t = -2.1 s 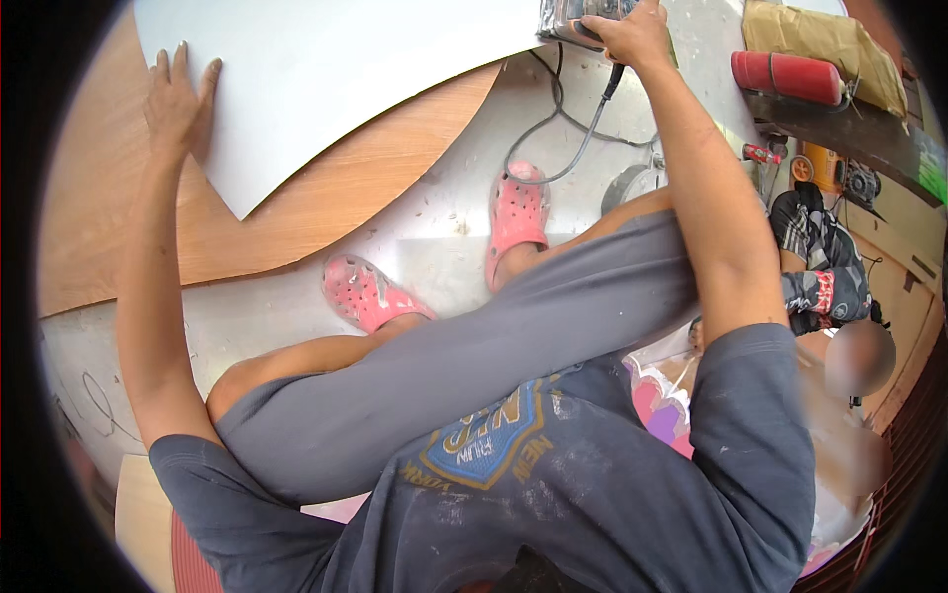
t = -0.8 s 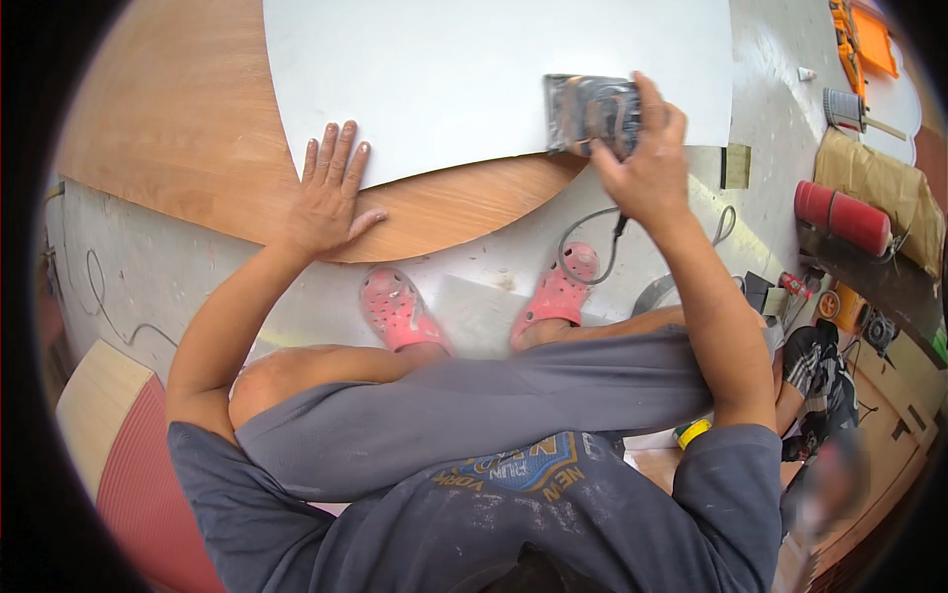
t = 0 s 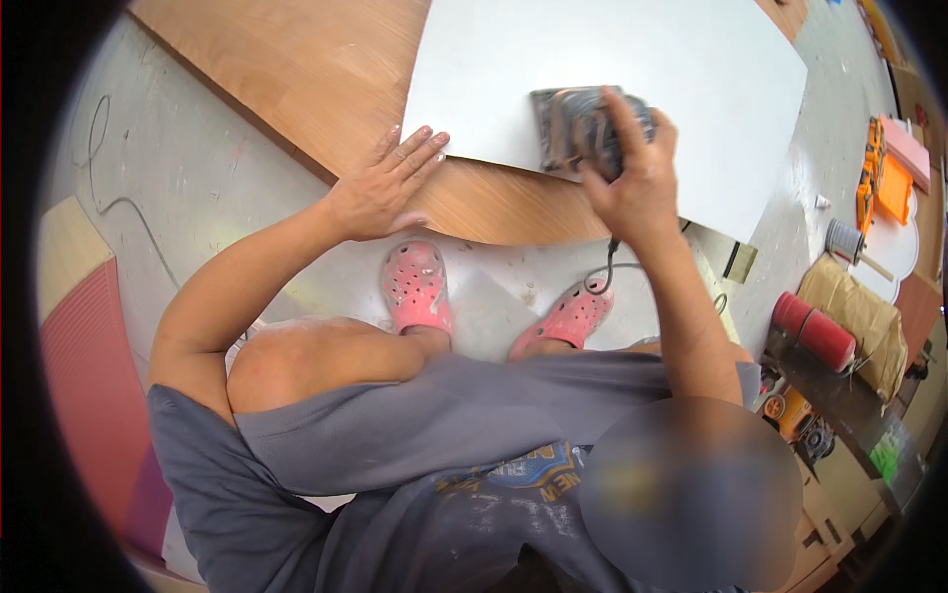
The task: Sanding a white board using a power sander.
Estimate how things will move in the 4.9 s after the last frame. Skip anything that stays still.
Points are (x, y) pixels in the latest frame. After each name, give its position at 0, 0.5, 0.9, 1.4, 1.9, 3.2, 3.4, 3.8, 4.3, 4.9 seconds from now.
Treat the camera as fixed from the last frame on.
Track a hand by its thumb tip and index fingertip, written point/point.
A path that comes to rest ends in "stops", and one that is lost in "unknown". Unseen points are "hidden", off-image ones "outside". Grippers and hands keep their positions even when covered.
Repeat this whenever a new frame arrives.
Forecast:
corded power sander: (588, 132) outside (477, 42) outside outside (444, 87) (449, 61) outside outside outside
left hand: (419, 218)/(434, 150) (420, 208)/(434, 143) (425, 211)/(440, 150) (428, 213)/(441, 154) (443, 156)/(413, 75) (413, 116)/(440, 34) (414, 91)/(457, 7) outside outside outside
right hand: (593, 161)/(608, 86) outside (507, 70)/(470, 0) outside (455, 4)/outside (579, 104)/(587, 58) stops

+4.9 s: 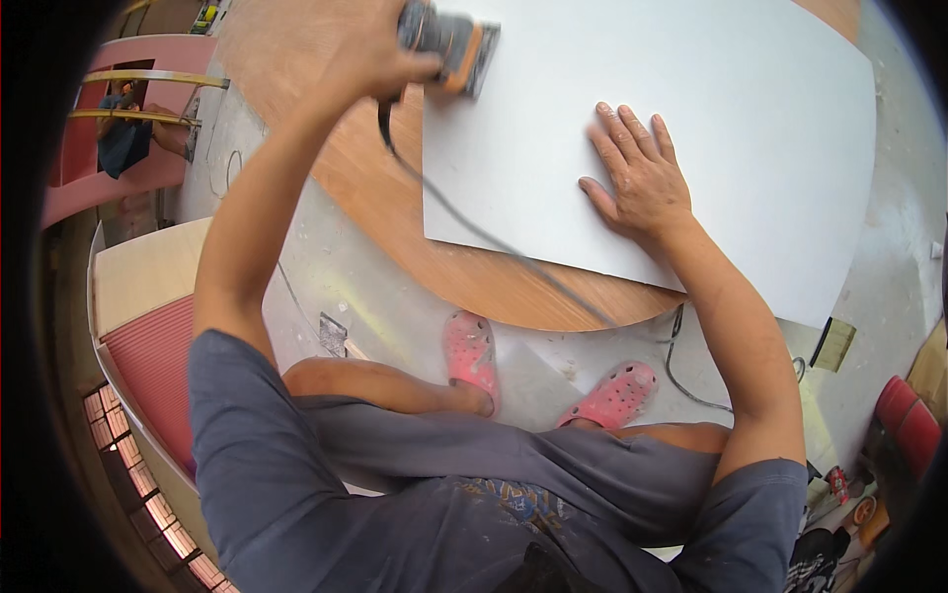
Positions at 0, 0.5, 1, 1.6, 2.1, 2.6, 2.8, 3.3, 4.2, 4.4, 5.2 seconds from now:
corded power sander: (447, 49) (436, 106) (468, 10) (510, 143) (502, 164) (517, 153) (534, 74) outside outside outside outside
left hand: (432, 61)/(409, 21) (417, 122)/(410, 55) outside (483, 171)/(494, 97) (510, 168)/(471, 99) (480, 215)/(483, 166) (492, 251)/(489, 202) (498, 251)/(464, 191) stops
right hand: (589, 178)/(592, 126) (593, 178)/(599, 127) (603, 168)/(606, 112) (613, 153)/(606, 103) (614, 154)/(610, 101) (520, 165)/(518, 92) (530, 74)/(540, 6) outside outside outside outside

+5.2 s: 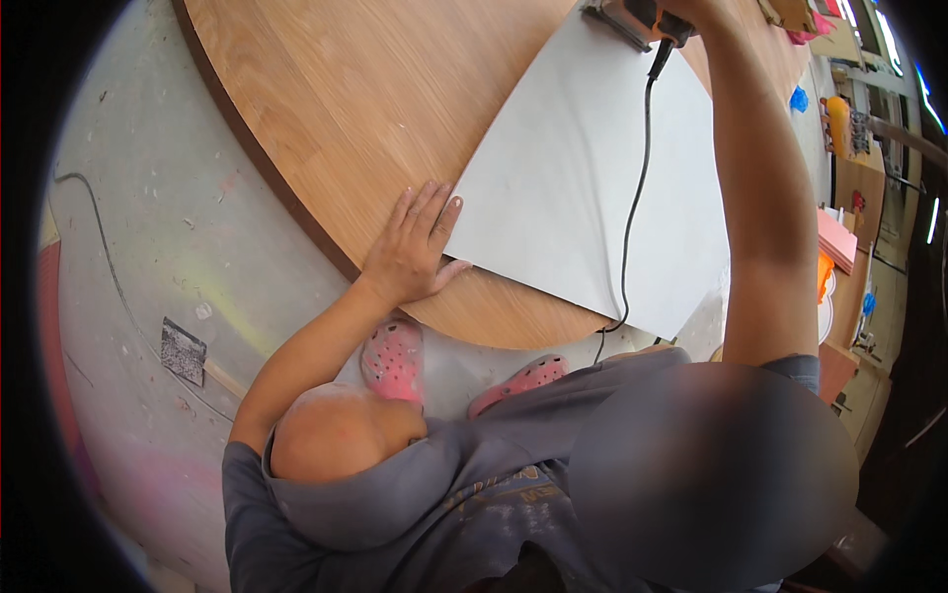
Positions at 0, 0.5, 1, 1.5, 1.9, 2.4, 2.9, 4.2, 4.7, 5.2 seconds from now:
corded power sander: (633, 18) (510, 159) (555, 105) (544, 121) (507, 188) (557, 78) (522, 153) (627, 32) (526, 143) (561, 117)
left hand: (464, 266)/(455, 195) (459, 255)/(416, 173) (456, 251)/(411, 169) (457, 250)/(407, 164) (451, 249)/(401, 167) (458, 250)/(406, 164) (454, 254)/(415, 178) (459, 259)/(434, 188) (454, 254)/(426, 185) (453, 256)/(427, 183)
right hand: outside (531, 188)/(532, 125) (586, 114)/(591, 48) (570, 135)/(567, 73) (545, 206)/(508, 170) (587, 92)/(573, 28) (563, 165)/(542, 118) (646, 20)/outside (562, 159)/(549, 105) (586, 123)/(596, 69)

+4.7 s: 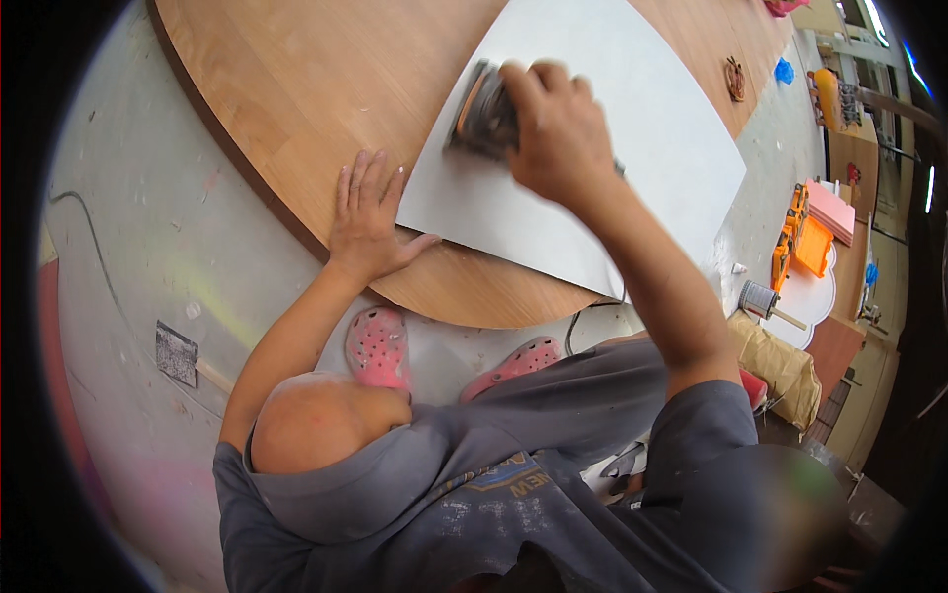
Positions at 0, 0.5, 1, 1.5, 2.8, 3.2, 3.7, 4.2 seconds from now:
corded power sander: (489, 114) (524, 86) (575, 21) (466, 181) (613, 25) (571, 102) (607, 74) (593, 38)
left hand: (432, 236)/(400, 168) (432, 238)/(400, 166) (430, 237)/(404, 169) (426, 230)/(402, 165) (429, 238)/(405, 173) (424, 107)/(402, 66) (354, 45)/(300, 33) (339, 66)/(284, 51)
right hand: (528, 128)/(509, 74) (551, 90)/(555, 36) outside (479, 213)/(484, 147) outside (577, 120)/(621, 68) (609, 89)/(650, 59) (594, 71)/(636, 25)

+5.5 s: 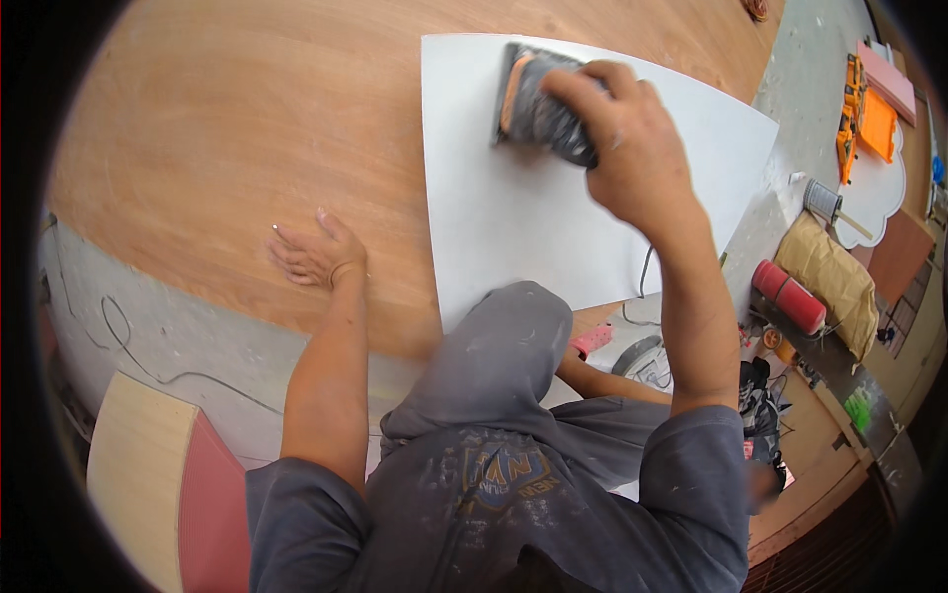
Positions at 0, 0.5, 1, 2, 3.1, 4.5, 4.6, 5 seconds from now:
corded power sander: (548, 105) (497, 133) (626, 44) (699, 69) (695, 92) (657, 68) (640, 93) (649, 113)
right hand: (600, 134)/(549, 86) (536, 169)/(502, 112) (635, 55)/(695, 28) (714, 63)/(762, 57) (728, 66)/(767, 51) (684, 74)/(736, 49) (650, 113)/(698, 74) (651, 139)/(696, 95)

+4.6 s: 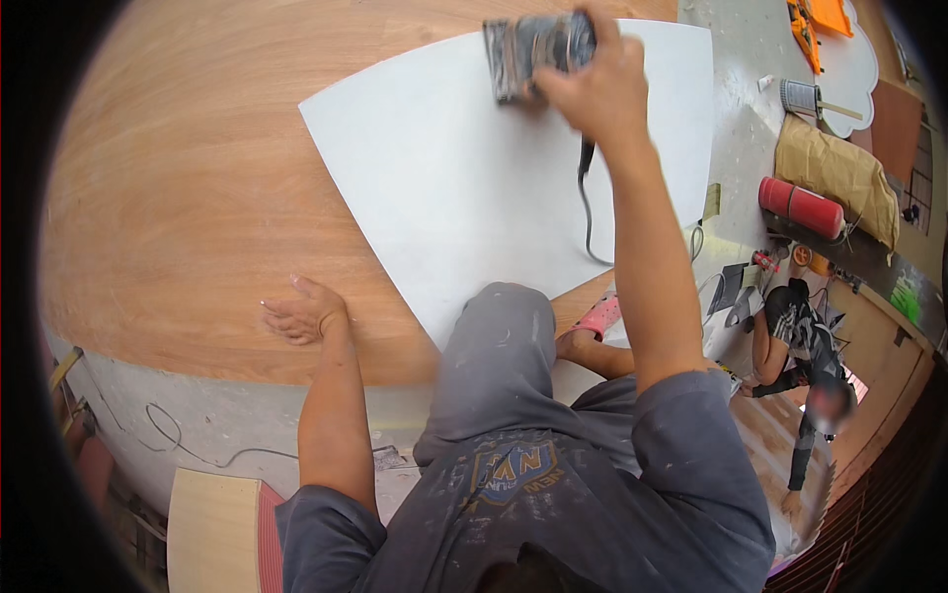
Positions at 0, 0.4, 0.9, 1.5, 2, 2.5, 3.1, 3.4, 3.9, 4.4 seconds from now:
corded power sander: (535, 58) (553, 74) (548, 51) (409, 115) (590, 46) (533, 43) (640, 35) (606, 47) (621, 63) (522, 87)
left hand: (294, 275)/(261, 304) (294, 273)/(262, 301) (298, 271)/(264, 300) (295, 270)/(261, 297) (288, 274)/(256, 306) (279, 276)/(250, 303) (267, 278)/(241, 307) (272, 267)/(252, 288) (377, 249)/(344, 251) (388, 226)/(376, 229)
right hand: (554, 73)/(584, 13) (567, 98)/(592, 34) (559, 71)/(590, 9) (426, 156)/(405, 90) (609, 49)/(640, 4) (542, 63)/(562, 4) (665, 7)/outside (618, 61)/(643, 18) (630, 71)/(654, 27) (531, 93)/(548, 25)

